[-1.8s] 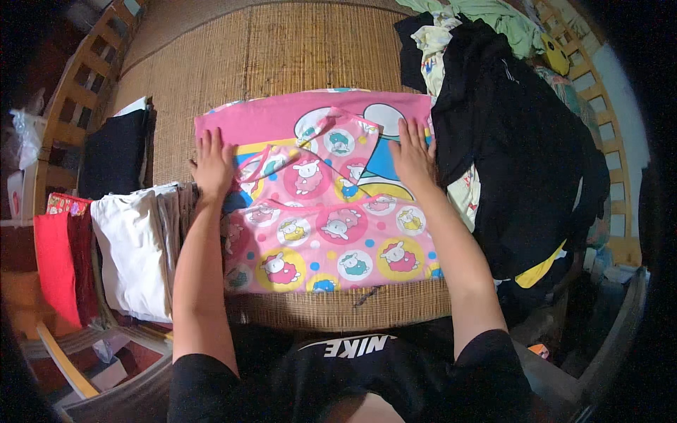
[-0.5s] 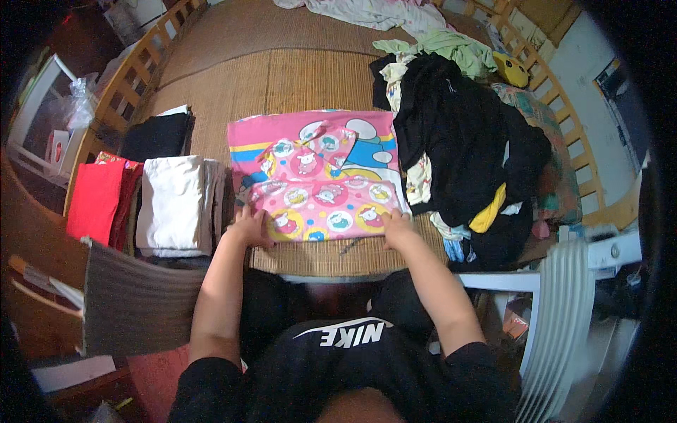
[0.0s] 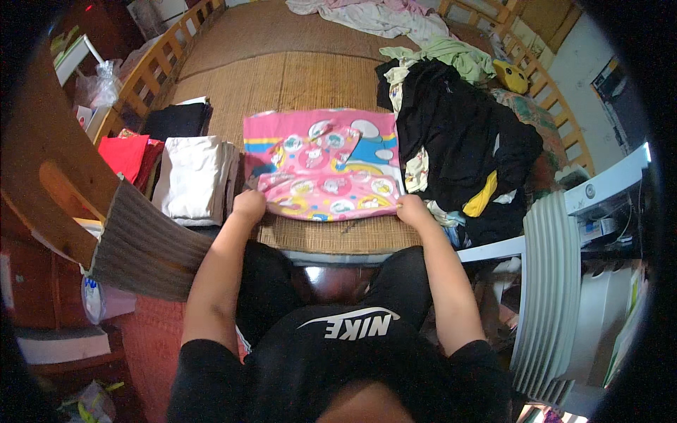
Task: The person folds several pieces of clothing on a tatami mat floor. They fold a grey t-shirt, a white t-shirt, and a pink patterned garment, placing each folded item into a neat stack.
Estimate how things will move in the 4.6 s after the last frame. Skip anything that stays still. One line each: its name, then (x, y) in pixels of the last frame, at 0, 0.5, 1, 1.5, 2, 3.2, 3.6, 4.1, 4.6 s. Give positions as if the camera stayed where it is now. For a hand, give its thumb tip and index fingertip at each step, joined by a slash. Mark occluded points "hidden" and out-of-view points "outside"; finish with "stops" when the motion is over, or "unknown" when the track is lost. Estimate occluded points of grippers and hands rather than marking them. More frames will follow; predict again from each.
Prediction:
pink cartoon-patterned garment: (323, 166) (321, 164) (320, 163) (318, 160) (320, 177) (325, 177) (327, 174) (322, 170) (345, 159)
left hand: (258, 205)/(257, 205) (248, 153)/(250, 152) (251, 140)/(239, 133) (258, 173)/(243, 168) (253, 166)/(244, 171) (250, 161)/(247, 164) (242, 168)/(248, 172) (255, 147)/(257, 151) (383, 159)/(380, 149)
right hand: (397, 208)/(398, 208) (402, 152)/(397, 157) (384, 132)/(388, 138) (391, 167)/(396, 170) (385, 151)/(395, 151) (406, 183)/(411, 185) (408, 195)/(414, 195) (344, 192)/(343, 180) (396, 141)/(378, 142)

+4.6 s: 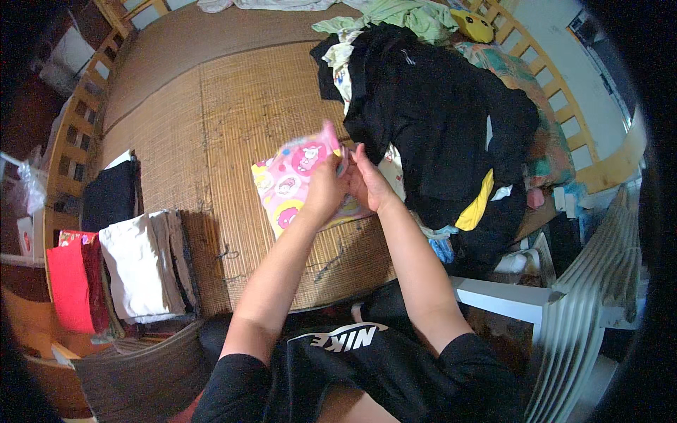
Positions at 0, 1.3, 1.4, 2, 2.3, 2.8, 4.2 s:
pink cartoon-patterned garment: (300, 182) (294, 208) (292, 208) (286, 213) (291, 214) (290, 207) (286, 203)
left hand: (346, 175)/(340, 161) (289, 249)/(281, 217) (288, 248)/(281, 216) (236, 180)/(236, 182) (239, 176)/(232, 176) (248, 190)/(242, 178) (273, 246)/(274, 237)
right hand: (357, 149)/(335, 153) (331, 171)/(335, 164) (337, 169)/(338, 163) (299, 198)/(304, 171) (311, 183)/(317, 160) (317, 179)/(318, 173) (319, 237)/(319, 233)

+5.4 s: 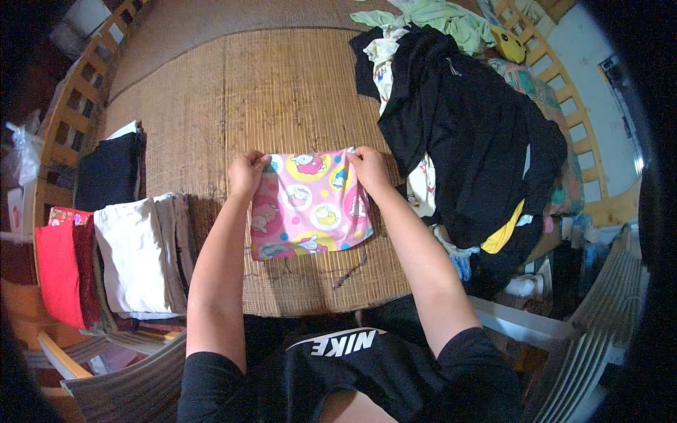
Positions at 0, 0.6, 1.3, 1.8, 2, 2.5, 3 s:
pink cartoon-patterned garment: (310, 203) (310, 202) (308, 201) (317, 193) (314, 195) (119, 244) (129, 259)
left hand: (268, 159)/(263, 160) (280, 188)/(267, 165) (277, 193)/(260, 175) (284, 200)/(277, 201) (270, 198)/(264, 194) (132, 298)/(130, 296) (163, 271)/(121, 284)
right hand: (348, 155)/(353, 156) (354, 190)/(360, 196) (332, 190)/(342, 163) (348, 192)/(351, 185) (352, 186)/(350, 180) (115, 179)/(117, 161) (142, 196)/(145, 184)

